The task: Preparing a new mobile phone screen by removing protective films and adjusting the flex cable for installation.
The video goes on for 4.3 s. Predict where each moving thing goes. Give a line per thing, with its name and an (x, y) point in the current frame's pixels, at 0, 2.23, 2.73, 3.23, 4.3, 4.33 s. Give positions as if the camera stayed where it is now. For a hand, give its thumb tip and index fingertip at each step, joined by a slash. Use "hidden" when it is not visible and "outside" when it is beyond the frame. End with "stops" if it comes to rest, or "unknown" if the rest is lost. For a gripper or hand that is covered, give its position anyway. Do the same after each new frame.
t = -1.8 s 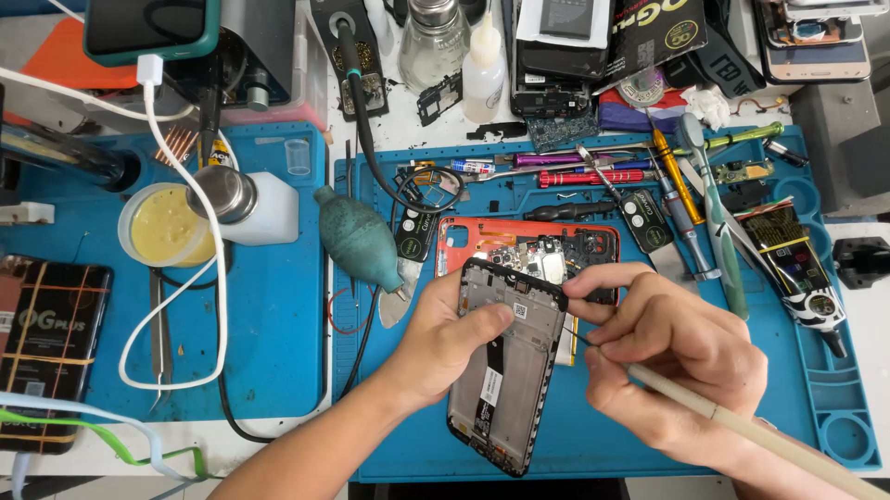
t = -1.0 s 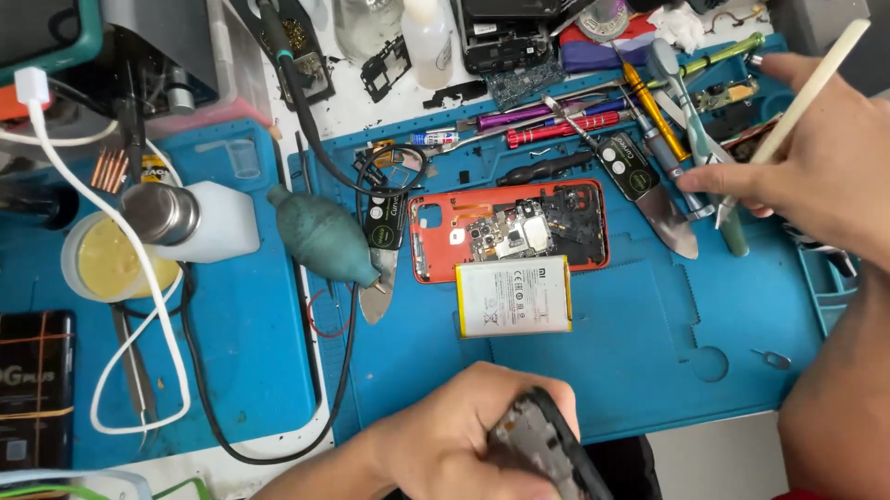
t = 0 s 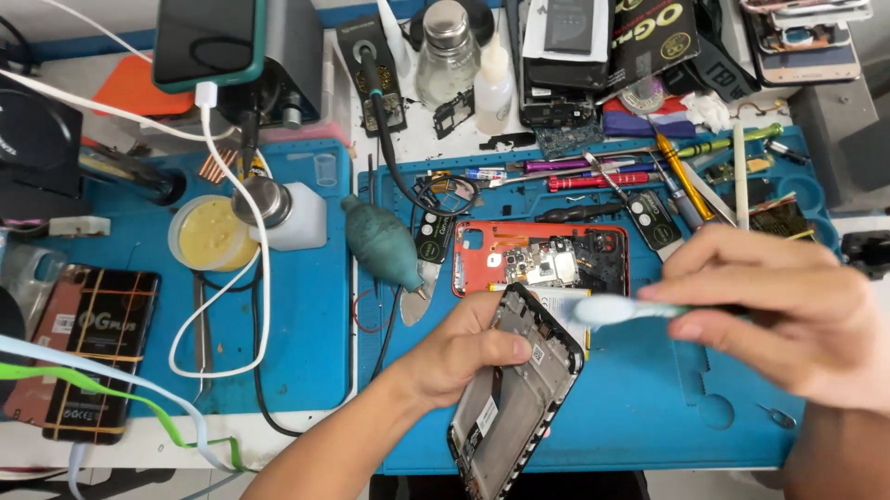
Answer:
gray metal phone midframe with black rim: (515, 394) (511, 354) (511, 346) (545, 330) (464, 409) (462, 408)
green and white toothbrush: (667, 310) (674, 260) stops
right hand: (678, 335)/(645, 292) (557, 376)/(513, 363) (545, 361)/(505, 352) (583, 373)/(526, 310) (534, 488)/(528, 448) outside/(536, 447)

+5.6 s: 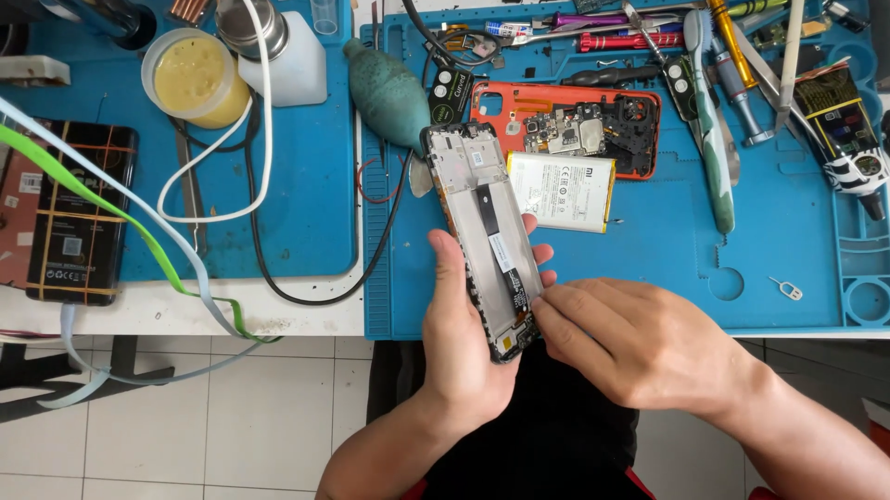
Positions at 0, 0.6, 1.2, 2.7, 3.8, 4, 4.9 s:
gray metal phone midframe with black rim: (484, 240) (500, 232) (517, 233) (506, 222) (626, 212) (622, 223) (666, 205)
phone screen with silver back and flex cable: hidden hidden hidden hidden (590, 232) (584, 236) (613, 214)
left hand: (430, 237)/(515, 208) (447, 216)/(542, 217) (457, 211)/(556, 211) (442, 248)/(507, 158) (644, 253)/(564, 153) (635, 254)/(561, 160) (630, 214)/(564, 131)
right hand: (547, 340)/(540, 307) (544, 340)/(542, 303) (558, 345)/(545, 311) (540, 336)/(595, 290) (671, 323)/(615, 270) (662, 329)/(608, 253) (697, 304)/(624, 250)

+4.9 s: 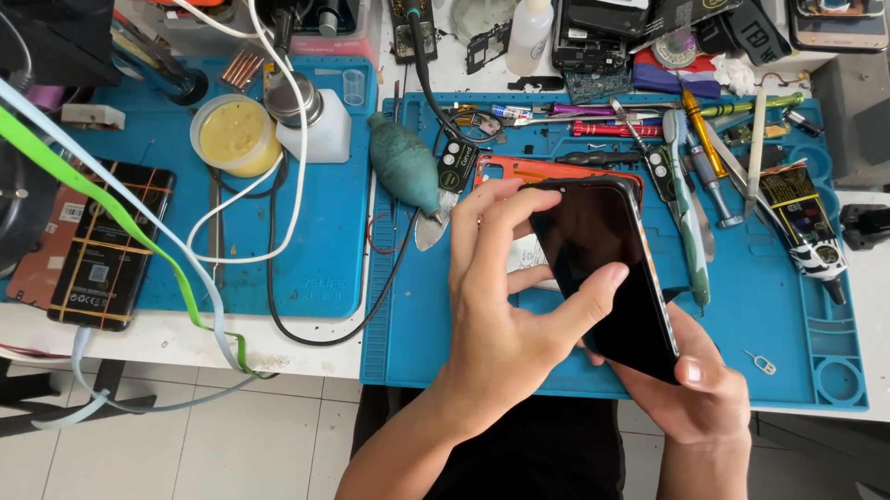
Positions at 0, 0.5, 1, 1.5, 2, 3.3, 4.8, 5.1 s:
gray metal phone midframe with black rim: (651, 271) (642, 275) (544, 286) (504, 284) (503, 290) (519, 249) (522, 255) (521, 256)
craft knife with cream handle: (756, 153) (756, 153) (756, 153) (756, 153) (756, 153) (682, 307) (702, 341) (698, 344)
left hand: (617, 277)/(564, 204) (639, 292)/(572, 205) (464, 259)/(556, 216) (426, 256)/(512, 206) (428, 271)/(509, 229) (556, 333)/(510, 236) (534, 336)/(510, 246) (534, 323)/(514, 250)
right hand: (679, 362)/(615, 307) (663, 378)/(612, 291) (552, 400)/(631, 345) (683, 285)/(687, 278) (765, 200)/(757, 192) (599, 337)/(622, 313) (601, 341)/(635, 328) (606, 350)/(631, 335)

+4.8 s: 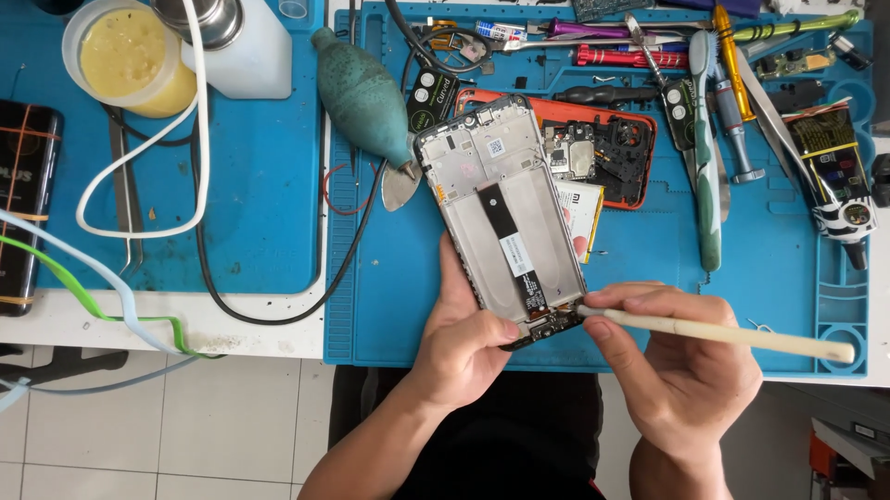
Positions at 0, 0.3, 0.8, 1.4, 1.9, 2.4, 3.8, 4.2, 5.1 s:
gray metal phone midframe with black rim: (502, 222) (500, 223) (500, 222) (502, 220) (518, 226) (508, 242) (621, 224) (739, 143) (821, 147)
phone screen with silver back and flex cable: hidden hidden hidden hidden hidden hidden (576, 214) (538, 161) (516, 138)
craft knife with cream handle: (712, 332) (708, 337) (719, 352) (692, 353) (696, 300) (792, 242) hidden hidden hidden
left hand: (514, 319)/(488, 209) (514, 305)/(493, 215) (549, 339)/(495, 219) (548, 334)/(492, 217) (494, 307)/(509, 208) (544, 337)/(504, 204) (589, 296)/(589, 102) (543, 192)/(536, 50) (504, 133)/(537, 69)
right hand: (590, 324)/(631, 312) (596, 335)/(627, 321) (603, 339)/(636, 330) (585, 332)/(616, 324) (592, 325)/(621, 308) (694, 272)/(711, 229) (604, 268)/(614, 90) (736, 143)/outside (813, 153)/outside

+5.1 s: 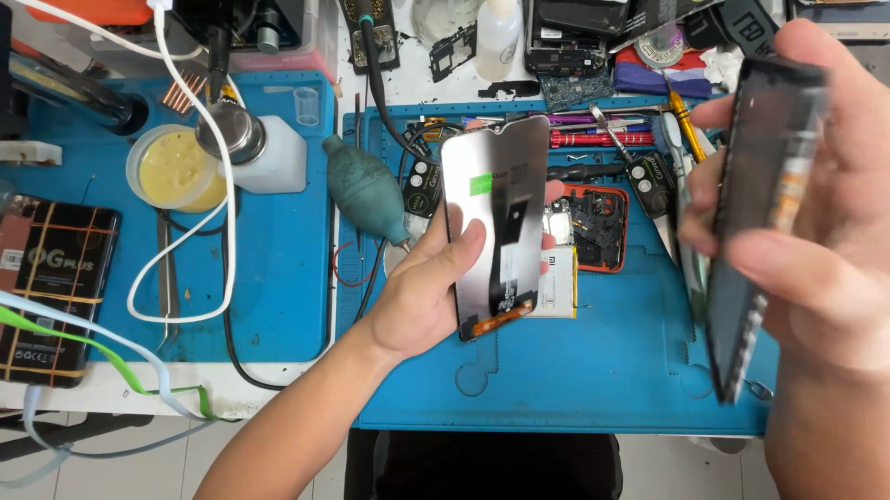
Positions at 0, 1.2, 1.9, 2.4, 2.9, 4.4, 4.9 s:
gray metal phone midframe with black rim: (762, 229) (734, 127) (735, 118) stops
phone screen with silver back and flex cable: (496, 226) (516, 262) (525, 258) (540, 268) (528, 279) (527, 302) (526, 295)
craft knife with cream handle: hidden hidden hidden hidden (811, 160) (664, 183) (666, 184)
left hand: (482, 228)/(513, 166) (535, 284)/(546, 220) (555, 326)/(548, 215) (553, 348)/(561, 226) (531, 294)/(562, 219) (536, 263)/(577, 253) (534, 258)/(571, 243)
right hand: (740, 244)/(793, 41) (713, 141)/(729, 127) (723, 211)/(713, 198) (714, 211)/(695, 173) (773, 188)/(765, 170) (649, 181)/(673, 172) (658, 176)/(681, 168)

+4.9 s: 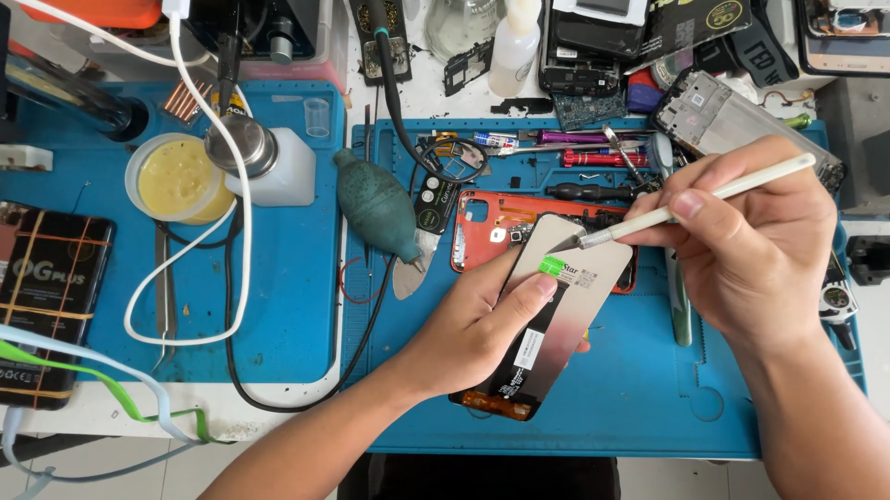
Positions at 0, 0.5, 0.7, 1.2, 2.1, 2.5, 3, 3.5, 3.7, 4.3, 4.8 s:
phone screen with silver back and flex cable: (542, 315) (539, 320) (537, 321) (537, 321) (522, 324) (530, 300) (491, 230) (457, 225) (462, 229) (471, 236) (473, 247)
craft knife with cream handle: (684, 206) (674, 212) (670, 213) (652, 215) (647, 234) (704, 184) (674, 195) (585, 230) (578, 250) (572, 218) (563, 215)
left hand: (553, 279)/(587, 262) (550, 279)/(583, 264) (550, 279)/(582, 260) (550, 281)/(580, 256) (515, 282)/(580, 286) (391, 201)/(574, 225) (505, 300)/(548, 277) (512, 244)/(523, 224) (506, 255)/(489, 192) (516, 270)/(524, 240) (515, 272)/(521, 280)
right hand: (677, 197)/(699, 190) (664, 208)/(687, 199) (657, 210)/(682, 202) (650, 212)/(665, 206) (657, 254)/(627, 232) (645, 248)/(622, 227) (617, 232)/(612, 216) (600, 240)/(584, 213) (593, 238)/(579, 225) (587, 223)/(580, 220) (579, 228)/(573, 220)

